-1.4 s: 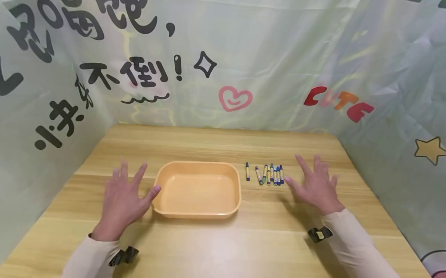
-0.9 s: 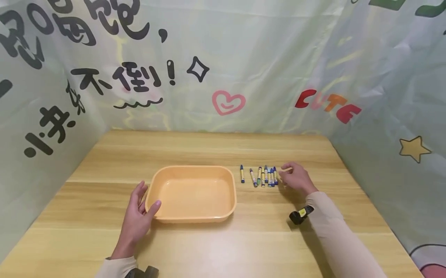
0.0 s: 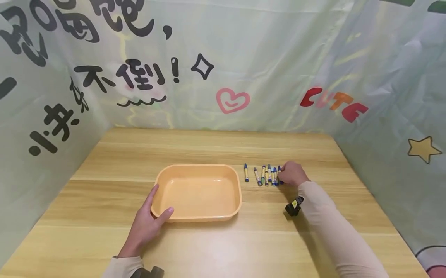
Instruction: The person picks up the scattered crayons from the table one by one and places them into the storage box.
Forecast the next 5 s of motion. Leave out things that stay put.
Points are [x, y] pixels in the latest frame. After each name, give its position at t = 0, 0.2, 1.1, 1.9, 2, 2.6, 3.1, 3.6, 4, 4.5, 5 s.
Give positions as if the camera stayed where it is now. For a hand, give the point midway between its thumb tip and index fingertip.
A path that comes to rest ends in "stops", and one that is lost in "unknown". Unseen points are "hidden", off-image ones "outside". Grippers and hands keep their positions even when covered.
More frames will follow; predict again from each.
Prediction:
dark blue crayon: [280, 175] [282, 174] [274, 166] [254, 163] [252, 164] [234, 167] [222, 169] [210, 177] [206, 185] [207, 194] [206, 201]
right hand: [290, 177] [290, 176] [276, 165] [256, 162] [252, 161] [234, 165] [223, 168] [211, 177] [208, 186] [210, 196] [210, 194]

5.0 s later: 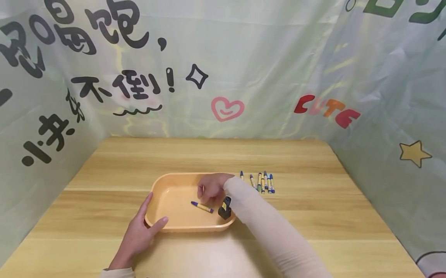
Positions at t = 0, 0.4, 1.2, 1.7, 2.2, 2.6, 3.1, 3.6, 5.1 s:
bright blue crayon: [272, 184] [272, 184] [272, 184] [272, 184] [272, 184] [271, 183] [273, 183] [273, 180] [234, 171]
right hand: [205, 201] [208, 187] [254, 168] [272, 174] [276, 180] [277, 179] [280, 179] [278, 177] [231, 167]

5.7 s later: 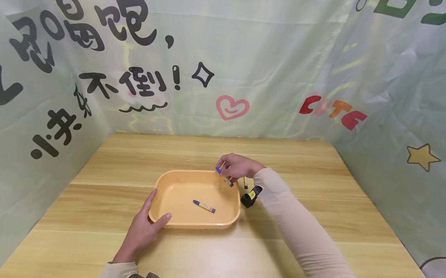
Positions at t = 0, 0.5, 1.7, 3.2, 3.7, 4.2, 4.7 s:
bright blue crayon: [224, 177] [217, 188] [214, 201] stops
right hand: [222, 173] [214, 187] [213, 197] [265, 171] [277, 182] [277, 181] [274, 178]

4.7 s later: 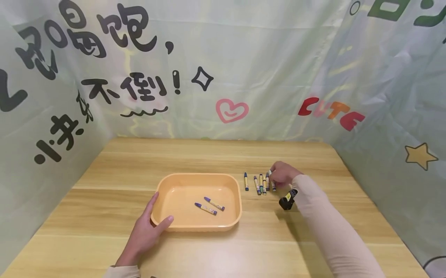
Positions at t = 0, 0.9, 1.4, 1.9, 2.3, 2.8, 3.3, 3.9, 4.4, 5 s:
light blue crayon: [271, 180] [248, 172] [231, 172] [217, 180] [210, 187] [205, 197] stops
right hand: [274, 179] [248, 171] [230, 171] [215, 178] [208, 186] [203, 196] [200, 196] [213, 179] [239, 169] [267, 172]

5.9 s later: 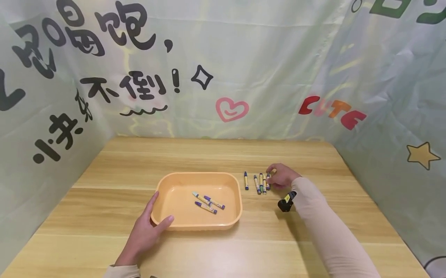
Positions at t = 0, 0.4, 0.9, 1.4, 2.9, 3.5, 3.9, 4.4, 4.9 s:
gray-blue crayon: [268, 181] [269, 179] [262, 175] [253, 172] [215, 181] [210, 192] [213, 195] stops
right hand: [270, 178] [270, 175] [264, 170] [254, 168] [214, 179] [211, 193] [215, 196] [217, 197] [214, 192]

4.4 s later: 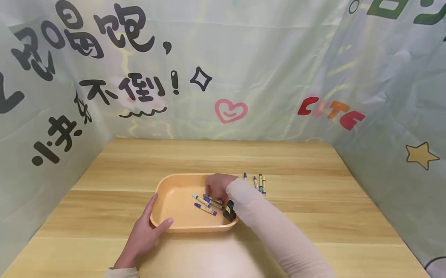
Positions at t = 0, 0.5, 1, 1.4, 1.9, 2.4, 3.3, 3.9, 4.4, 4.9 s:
yellow crayon: [264, 185] [264, 185] [264, 185] [264, 185] [264, 185] [265, 185] [259, 175] [246, 167] [227, 171] [213, 183]
right hand: [216, 199] [214, 193] [229, 172] [252, 172] [274, 183] [273, 185] [267, 171] [247, 163] [226, 167] [212, 183]

